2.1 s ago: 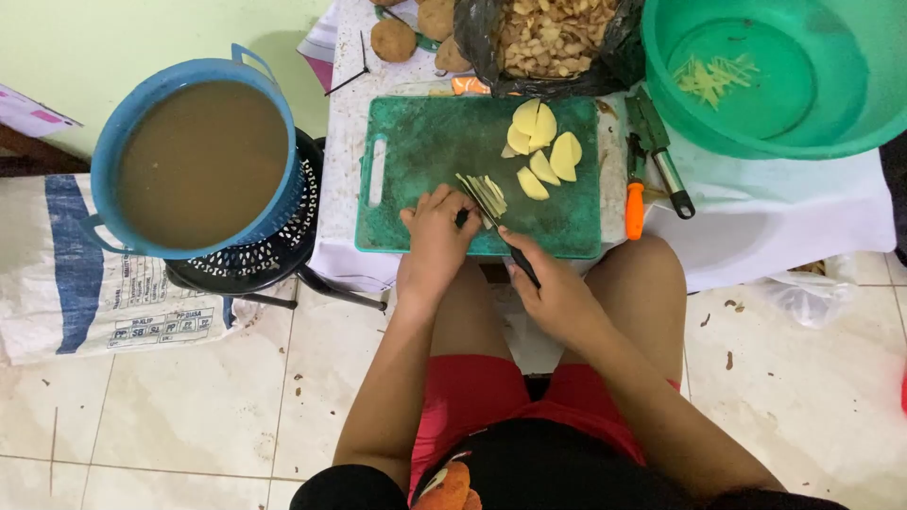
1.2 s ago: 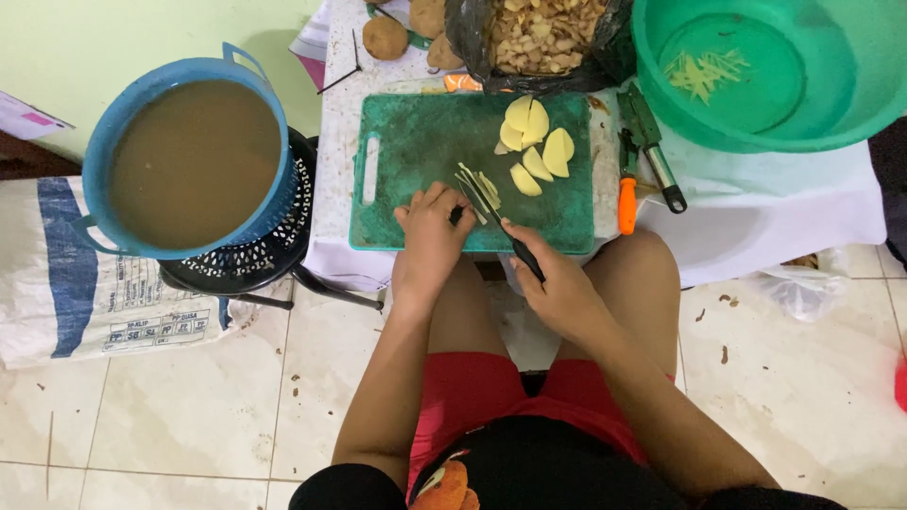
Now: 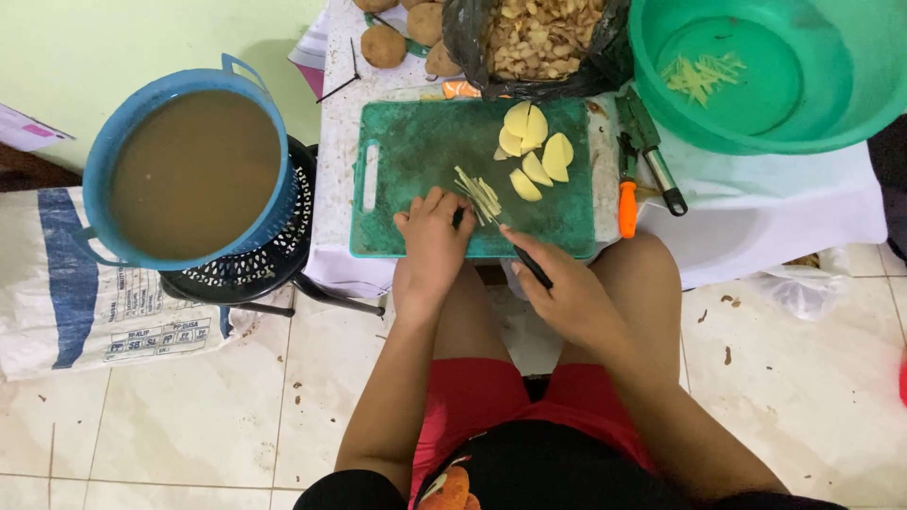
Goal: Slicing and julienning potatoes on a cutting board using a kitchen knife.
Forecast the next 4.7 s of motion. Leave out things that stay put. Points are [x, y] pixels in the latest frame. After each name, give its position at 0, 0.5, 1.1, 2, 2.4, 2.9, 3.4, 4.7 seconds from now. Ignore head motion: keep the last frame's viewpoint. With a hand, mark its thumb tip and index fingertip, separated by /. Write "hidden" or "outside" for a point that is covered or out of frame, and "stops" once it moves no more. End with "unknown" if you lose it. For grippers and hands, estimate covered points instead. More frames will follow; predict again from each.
black-handled kitchen knife: [507, 237] [524, 247] [531, 247] [581, 229] [576, 220] [567, 202] [561, 205] [819, 77]
bunch of thin potato strips: [478, 195] [483, 193] [486, 192] [488, 200] [488, 200] [485, 200] [482, 202] [733, 83]
left hand: [470, 207]/[467, 211] [486, 225]/[486, 219] [517, 255]/[521, 212] [471, 221]/[471, 213] [477, 217]/[474, 205] [474, 215]/[475, 203] [465, 213]/[469, 198] [466, 224]/[466, 210]
right hand: [518, 268]/[505, 230] [540, 274]/[517, 247] [545, 275]/[526, 249] [611, 244]/[591, 224] [609, 224]/[589, 212] [589, 197]/[573, 189] [583, 200]/[565, 194] [839, 99]/[855, 78]

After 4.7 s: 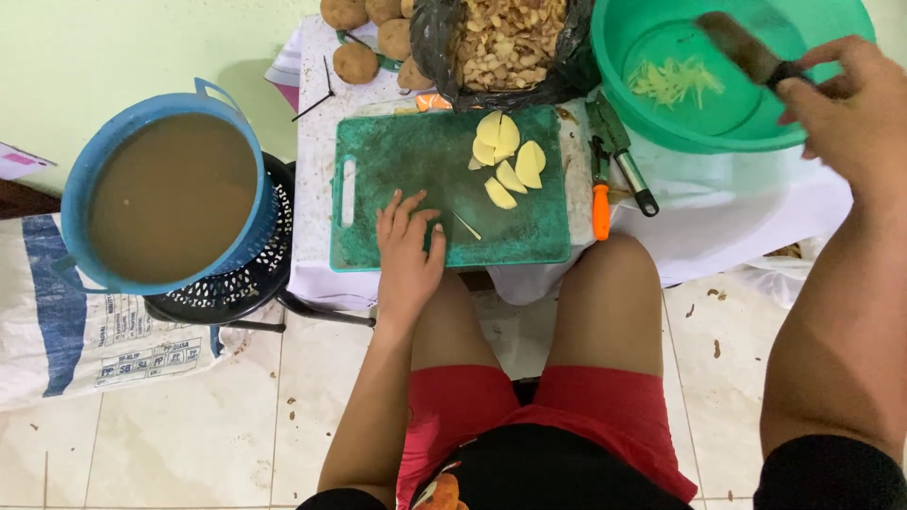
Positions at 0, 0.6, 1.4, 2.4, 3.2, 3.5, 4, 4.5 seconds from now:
black-handled kitchen knife: [769, 69] [553, 230] [727, 75] [565, 188] [514, 241] [505, 234] [496, 235] [491, 232]
potato slice for julienning: [500, 194] [500, 194] [500, 194] [500, 197] [472, 214] stops
left hand: [438, 231]/[437, 218] [445, 237]/[450, 224] [439, 232]/[432, 204] [513, 214]/[499, 181] [477, 230]/[471, 208] stops
right hand: [790, 90]/[803, 69] [585, 233]/[569, 223] [759, 98]/[762, 80] [592, 205]/[592, 189] [532, 271]/[518, 240] [524, 257]/[511, 233] [509, 265]/[500, 228] [505, 265]/[492, 227]

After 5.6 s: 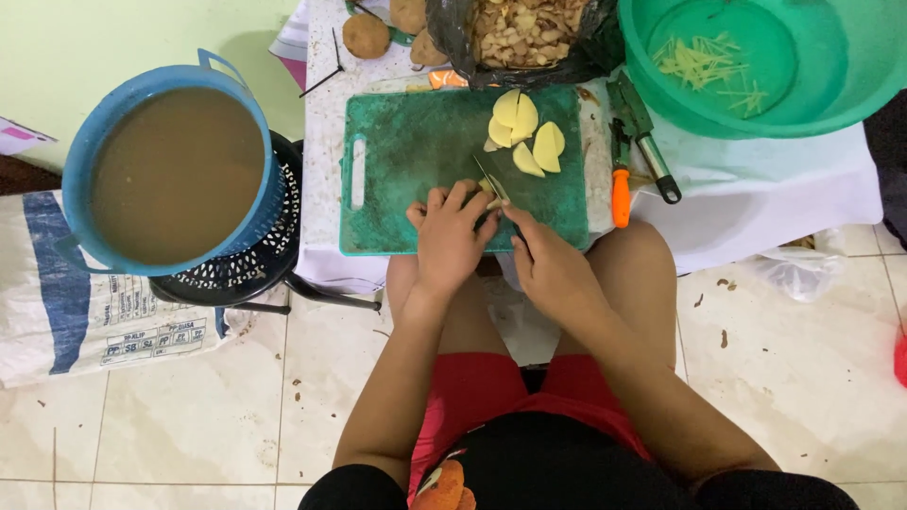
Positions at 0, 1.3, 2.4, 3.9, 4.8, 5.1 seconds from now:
black-handled kitchen knife: [507, 211] [516, 229] [524, 232] [519, 222] stops
right hand: [517, 243]/[508, 206] [536, 271]/[525, 237] [540, 268]/[526, 233] [534, 254]/[520, 216] [536, 255]/[524, 218] [535, 260]/[522, 223]

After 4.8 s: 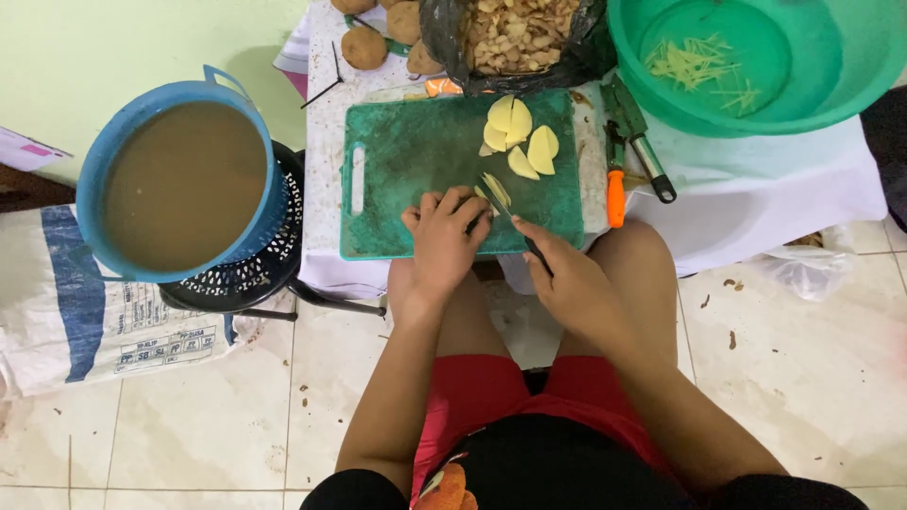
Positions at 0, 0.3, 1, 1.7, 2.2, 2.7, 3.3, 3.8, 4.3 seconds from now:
right hand: [530, 257]/[518, 220] [530, 262]/[517, 225] [537, 272]/[524, 237] [523, 258]/[512, 224] [538, 272]/[526, 239] [531, 258]/[517, 226] [539, 275]/[524, 240] [535, 266]/[518, 228] [536, 277]/[523, 241]

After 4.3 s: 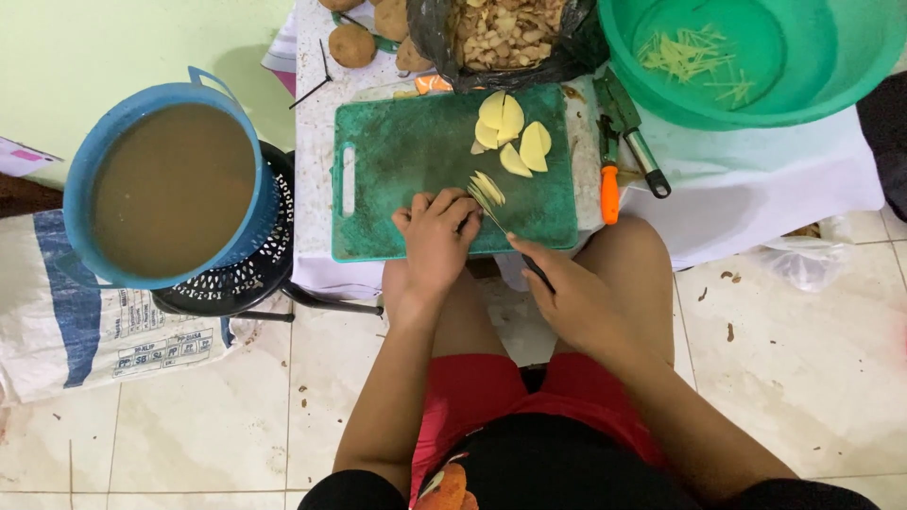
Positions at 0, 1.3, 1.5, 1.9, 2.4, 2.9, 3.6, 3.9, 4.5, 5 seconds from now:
black-handled kitchen knife: [510, 238] [514, 239] [507, 232] [500, 221] [515, 239] [505, 229] [507, 227] [506, 231] [519, 244] [512, 236]
right hand: [529, 275]/[516, 239] [533, 273]/[519, 239] [522, 269]/[510, 233] [516, 250]/[503, 216] [529, 267]/[518, 235] [518, 255]/[506, 223] [520, 257]/[510, 224] [521, 262]/[509, 227] [537, 274]/[523, 244] [527, 264]/[514, 234]

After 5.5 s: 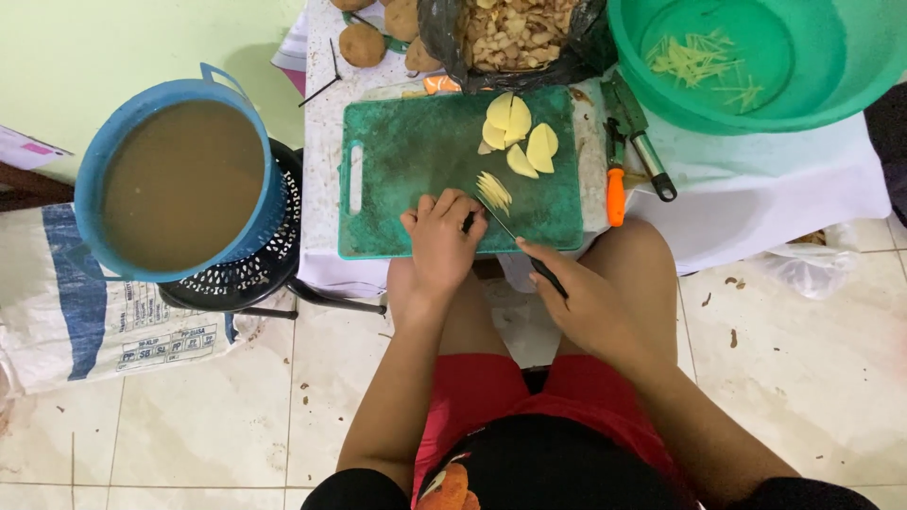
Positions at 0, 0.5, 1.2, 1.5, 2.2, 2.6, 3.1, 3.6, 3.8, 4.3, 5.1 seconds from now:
black-handled kitchen knife: [520, 244] [530, 241] [542, 252] [587, 246] [579, 202] [588, 196] [763, 64] [805, 49] [707, 110] [600, 237] [663, 169]
potato slice for julienning: [495, 193] [495, 192] [495, 192] [495, 192] [494, 194] [501, 188] [690, 0] [691, 69] hidden hidden hidden
small clump of potato strips: hidden hidden hidden hidden hidden hidden [514, 177] [514, 177] [514, 177] [518, 177] [616, 89]
left hand: [479, 209]/[476, 216] [469, 204]/[475, 198] [497, 218]/[498, 210] [485, 217]/[485, 194] [485, 217]/[483, 205] [476, 211]/[469, 208] [479, 221]/[470, 212] [478, 214]/[468, 198] [499, 198]/[493, 174] [516, 184]/[508, 180] [503, 170]/[500, 153]
right hand: [537, 274]/[519, 242] [549, 274]/[531, 244] [565, 282]/[540, 252] [616, 278]/[590, 242] [597, 193]/[573, 196] [616, 189]/[591, 181] [780, 87]/[769, 52] [820, 85]/[820, 44] [731, 144]/[721, 101] [629, 247]/[612, 230] [703, 185]/[689, 153]

